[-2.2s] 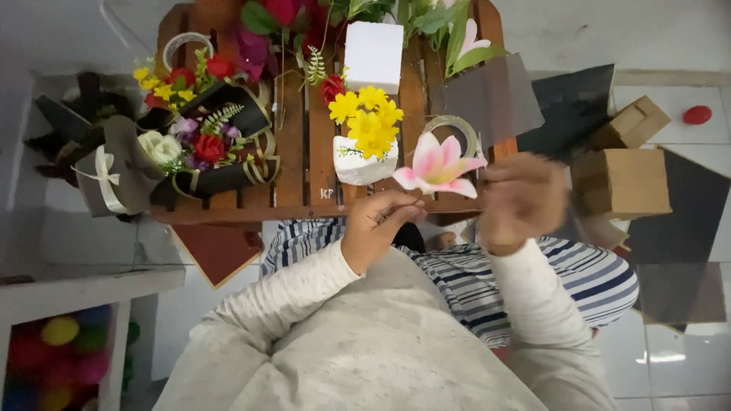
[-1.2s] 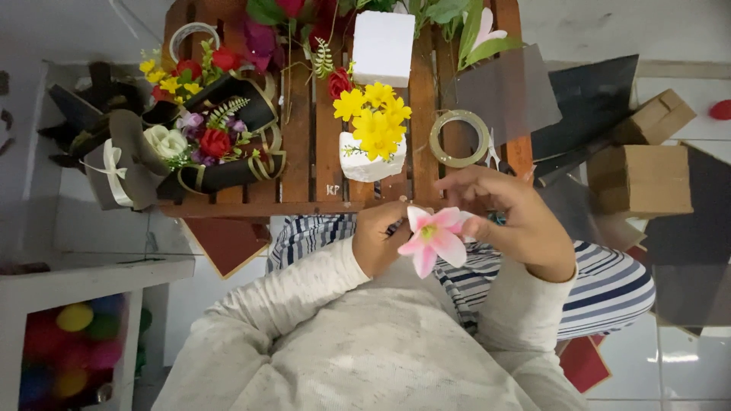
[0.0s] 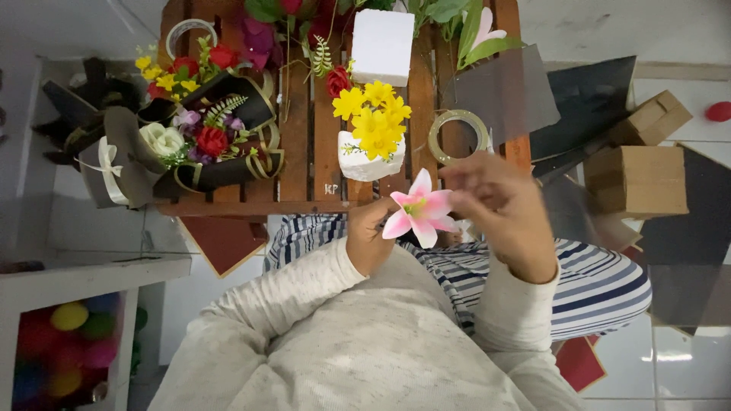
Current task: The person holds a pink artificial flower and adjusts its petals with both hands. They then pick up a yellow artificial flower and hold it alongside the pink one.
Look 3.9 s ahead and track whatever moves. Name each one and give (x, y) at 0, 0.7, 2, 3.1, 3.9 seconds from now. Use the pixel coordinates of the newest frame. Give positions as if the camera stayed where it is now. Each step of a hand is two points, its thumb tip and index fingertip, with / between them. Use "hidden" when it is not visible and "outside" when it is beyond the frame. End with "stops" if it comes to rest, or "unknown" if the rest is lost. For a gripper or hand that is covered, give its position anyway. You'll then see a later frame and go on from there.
left hand: (404, 211)/(412, 217) (400, 209)/(413, 207) (400, 206)/(418, 198) (395, 208)/(419, 196) (405, 208)/(427, 197)
right hand: (442, 188)/(440, 169) (469, 164)/(463, 167) (425, 188)/(416, 176) (418, 195)/(421, 198) (415, 201)/(412, 200)

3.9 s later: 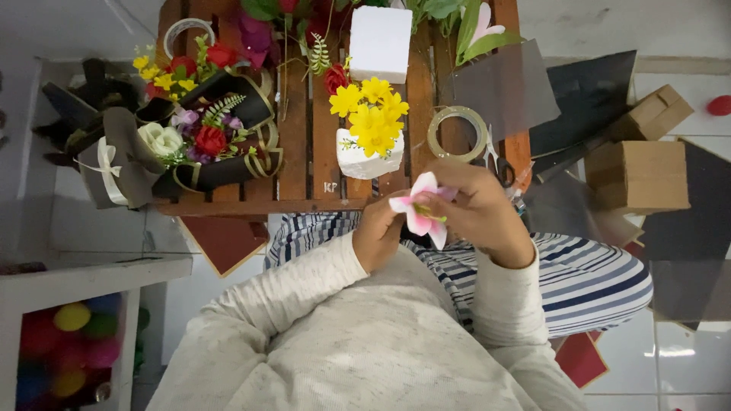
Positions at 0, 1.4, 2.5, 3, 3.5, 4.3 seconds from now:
pink artificial lily: (421, 210) (422, 195) (447, 196) (431, 203) (419, 207) (417, 195)
left hand: (405, 206)/(426, 195) (402, 205)/(421, 191) (417, 200)/(432, 202) (406, 198)/(425, 202) (400, 203)/(418, 204) (405, 195)/(404, 189)
right hand: (414, 199)/(411, 198) (474, 158)/(447, 138) (463, 164)/(468, 157) (439, 185)/(430, 189) (476, 150)/(469, 152) (420, 183)/(440, 178)

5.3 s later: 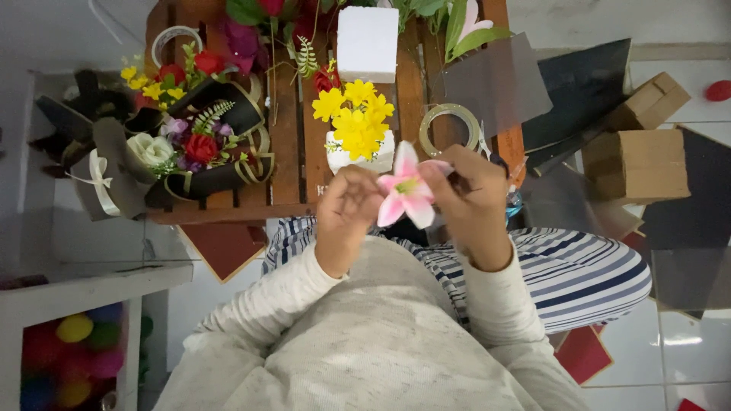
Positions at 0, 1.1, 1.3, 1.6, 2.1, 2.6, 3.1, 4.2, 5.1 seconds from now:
pink artificial lily: (408, 188) (398, 194) (397, 198) (405, 199) (400, 195) (412, 196) stops
left hand: (380, 191)/(375, 189) (392, 205)/(397, 182) (389, 200)/(396, 187) (394, 203)/(410, 189) (386, 193)/(401, 192) (392, 192)/(407, 198) (386, 192)/(394, 204) (391, 194)/(400, 197) (390, 195)/(399, 197)
right hand: (423, 163)/(426, 179) (390, 183)/(412, 184) (398, 175)/(408, 185) (406, 169)/(420, 186) (420, 170)/(429, 145) (428, 169)/(418, 174) (403, 195)/(404, 196) (431, 188)/(425, 179) (428, 182)/(429, 178)

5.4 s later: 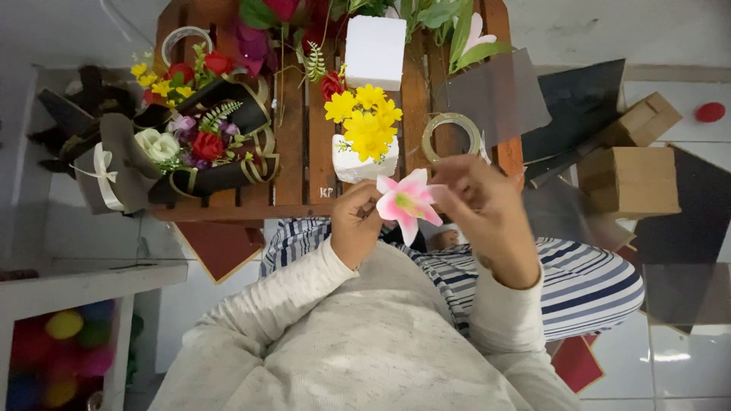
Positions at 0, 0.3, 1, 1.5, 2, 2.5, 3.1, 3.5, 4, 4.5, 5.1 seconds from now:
pink artificial lily: (408, 202) (412, 205) (407, 205) (416, 204) (412, 203) (410, 199) (414, 197) (405, 188) (397, 188) (394, 190) (407, 181)
left hand: (393, 196)/(399, 202) (393, 196)/(398, 201) (387, 191)/(396, 194) (391, 193)/(401, 193) (389, 196)/(394, 200) (385, 195)/(390, 193) (387, 194)/(388, 194) (381, 189)/(386, 189) (381, 187)/(383, 194) (383, 194)/(383, 198) (391, 198)/(395, 196)
right hand: (430, 193)/(433, 169) (419, 198)/(422, 202) (414, 201)/(416, 168) (438, 187)/(439, 171) (408, 195)/(401, 186) (439, 181)/(434, 178) (425, 196)/(414, 157) (444, 182)/(452, 136) (409, 191)/(401, 161) (387, 198)/(386, 193) (426, 187)/(422, 190)

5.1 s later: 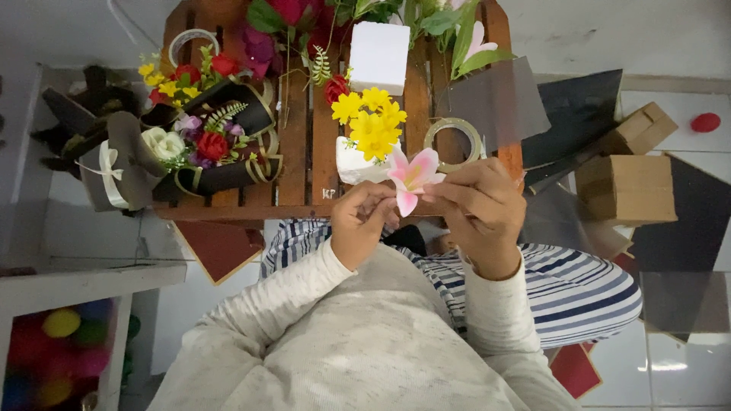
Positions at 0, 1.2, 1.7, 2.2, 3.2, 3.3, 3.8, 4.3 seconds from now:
right hand: (430, 186)/(426, 188) (402, 197)/(416, 183) (403, 181)/(405, 187) (393, 187)/(403, 185) (386, 194)/(401, 183) (391, 182)/(398, 184) (410, 206)/(419, 197) (394, 190)/(403, 191)

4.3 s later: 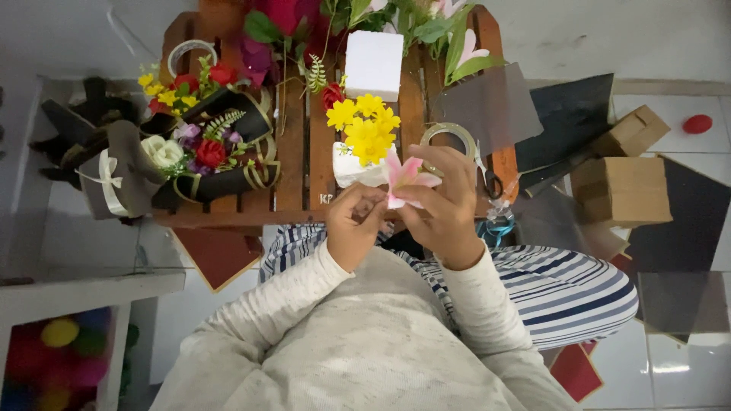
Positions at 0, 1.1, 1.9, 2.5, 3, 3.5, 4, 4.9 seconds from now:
pink artificial lily: (407, 179) (395, 182) (400, 186) (400, 186) (398, 184) (391, 188) (388, 186) (387, 195)
right hand: (388, 193)/(397, 194) (401, 198)/(406, 195) (391, 217)/(403, 200) (373, 187)/(390, 193) (386, 198)/(394, 200) (378, 200)/(392, 189) (376, 194)/(381, 193) (393, 194)/(382, 207)

